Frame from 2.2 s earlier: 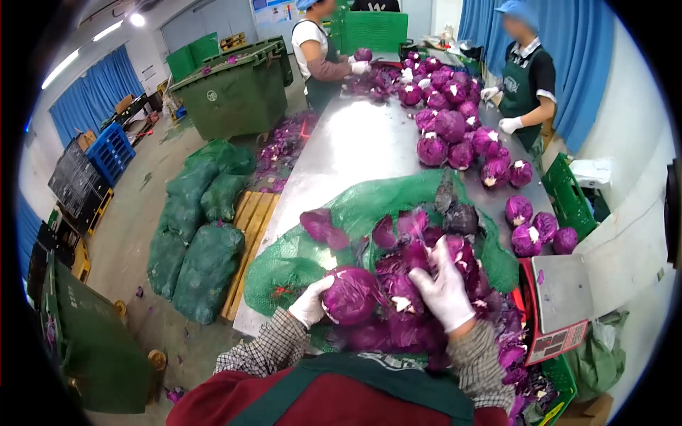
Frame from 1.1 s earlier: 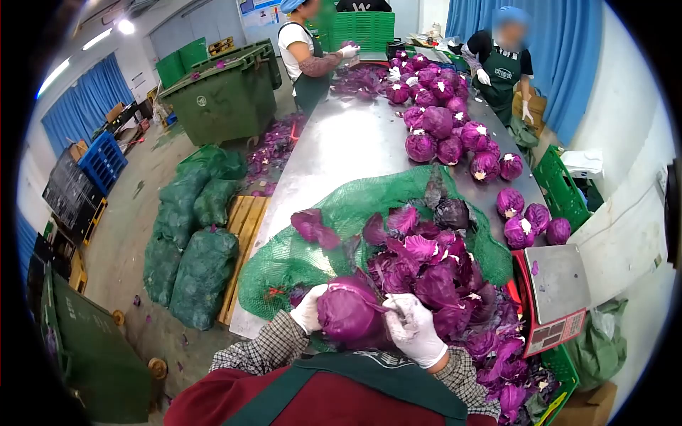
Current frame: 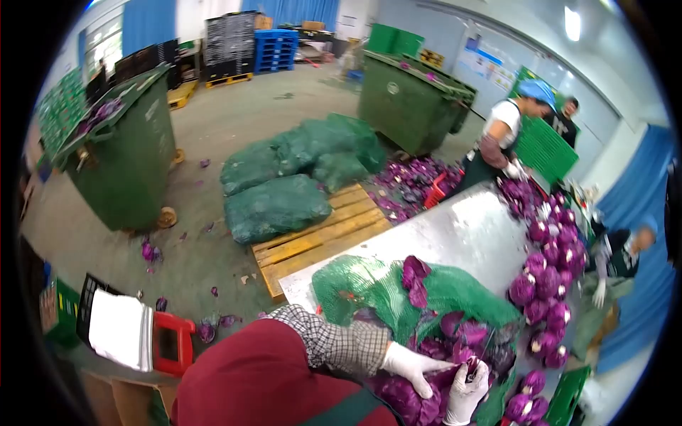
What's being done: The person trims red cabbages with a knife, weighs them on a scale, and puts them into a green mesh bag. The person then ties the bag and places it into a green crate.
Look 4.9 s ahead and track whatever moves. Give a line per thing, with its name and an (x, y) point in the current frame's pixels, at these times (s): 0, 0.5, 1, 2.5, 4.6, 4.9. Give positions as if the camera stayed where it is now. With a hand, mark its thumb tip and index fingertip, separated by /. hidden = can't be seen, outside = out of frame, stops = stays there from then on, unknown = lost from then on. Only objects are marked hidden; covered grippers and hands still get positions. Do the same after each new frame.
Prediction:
red cabbage: (410, 396) (384, 360) (444, 298) (534, 332) stops
left hand: (420, 402)/(456, 366) (383, 346)/(393, 344) (424, 271)/(442, 293) (507, 372)/(517, 352) unknown
right hand: (466, 365)/(474, 360) (437, 359)/(435, 353) (445, 390)/(445, 393) (438, 398)/(434, 389) unknown

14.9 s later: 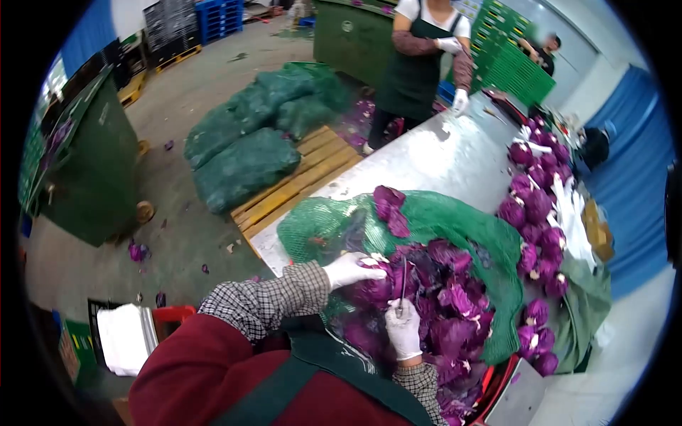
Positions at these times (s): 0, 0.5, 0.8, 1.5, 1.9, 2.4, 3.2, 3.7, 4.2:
red cabbage: (375, 282) (393, 297) (392, 301) (397, 301) (356, 284) (381, 290) (397, 312) (388, 299) (397, 302)
curved knife: (403, 285) (436, 290) (422, 292) (415, 284) (453, 299) (384, 275) (441, 288) (423, 299) (412, 292)
left hand: (384, 274)/(377, 266) (390, 319)/(401, 275) (391, 318)/(398, 268) (397, 320)/(403, 272) (341, 305)/(348, 257) (373, 308)/(395, 269) (376, 308)/(409, 282) (382, 318)/(377, 272) (393, 320)/(403, 270)
right hand: (393, 308)/(394, 306) (424, 318)/(432, 304) (406, 322)/(415, 307) (413, 306)/(414, 301) (445, 308)/(437, 312) (387, 304)/(393, 289) (420, 310)/(434, 295) (402, 318)/(412, 307) (405, 319)/(418, 304)

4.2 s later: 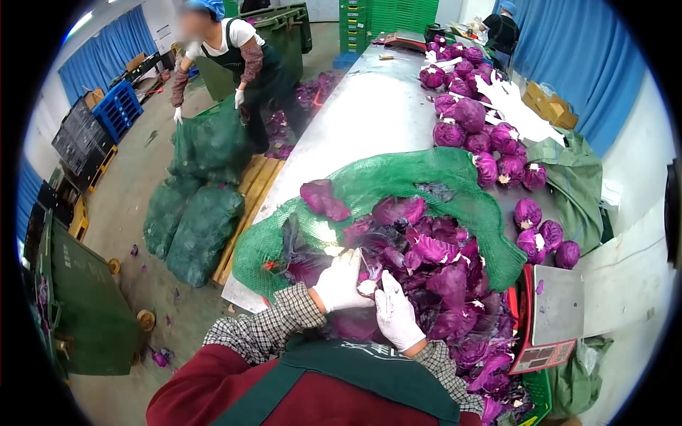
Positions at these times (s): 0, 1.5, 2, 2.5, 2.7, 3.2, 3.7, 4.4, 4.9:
red cabbage: (364, 282) (363, 274) (359, 274) (339, 260) (343, 260) (350, 265) (353, 280) (374, 274) (410, 274)
curved knife: (372, 266) (463, 218) (425, 239) (405, 253) (386, 253) (405, 250) (446, 229) (447, 274) (490, 301)
left hand: (372, 301)/(356, 250) (357, 287)/(349, 254) (355, 297)/(331, 261) (320, 246)/(339, 243) (322, 258)/(339, 239) (348, 294)/(328, 228) (331, 282)/(359, 250) (343, 235)/(375, 218) (390, 308)/(411, 226)
right hand: (379, 294)/(385, 274) (458, 252)/(467, 236) (408, 258)/(410, 256) (388, 278)/(392, 265) (367, 288)/(381, 267) (380, 289)/(389, 278) (433, 261)/(437, 256) (408, 305)/(416, 269) (451, 317)/(465, 289)

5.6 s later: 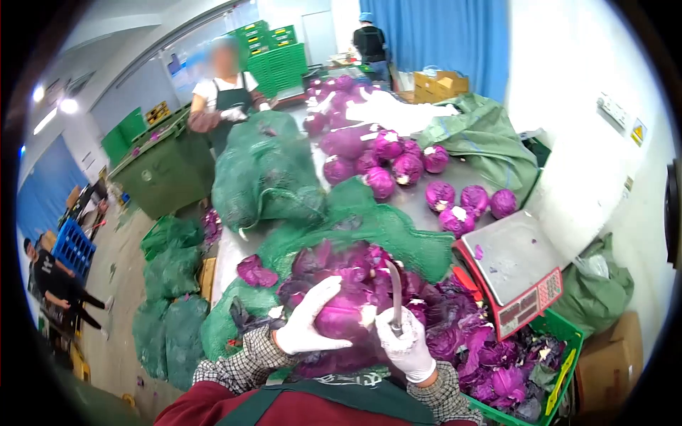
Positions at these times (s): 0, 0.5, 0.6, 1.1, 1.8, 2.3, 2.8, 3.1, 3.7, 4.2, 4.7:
red cabbage: (343, 312) (431, 311) (452, 292) (508, 243) (499, 236) (493, 231) (363, 147) (371, 153) stops
curved knife: (396, 294) (468, 337) (469, 344) (433, 370) (429, 362) (431, 343) (445, 302) (442, 284) (383, 198) (358, 260) (414, 302)
empty green mesh bag: (325, 232) (325, 232) (325, 232) (325, 232) (325, 232) (325, 232) (325, 232) (325, 232) (325, 232) (352, 283) (385, 321)
pile of purple cabbage leaves: (352, 277) (352, 277) (352, 277) (352, 277) (352, 277) (352, 277) (352, 277) (352, 277) (352, 277) (361, 318) (415, 351)
left hand: (347, 346)/(340, 287) (422, 339)/(444, 293) (448, 320)/(459, 266) (520, 242)/(511, 200) unknown
right hand: (375, 325)/(377, 320) (443, 363)/(440, 371) (437, 370)/(432, 369) (408, 393)/(407, 382) (409, 389)/(406, 377) (411, 369)/(407, 362) (425, 327)/(422, 319) (425, 305)/(423, 301) (394, 224)/(385, 218) (372, 277)/(372, 274) (433, 330)/(434, 326)

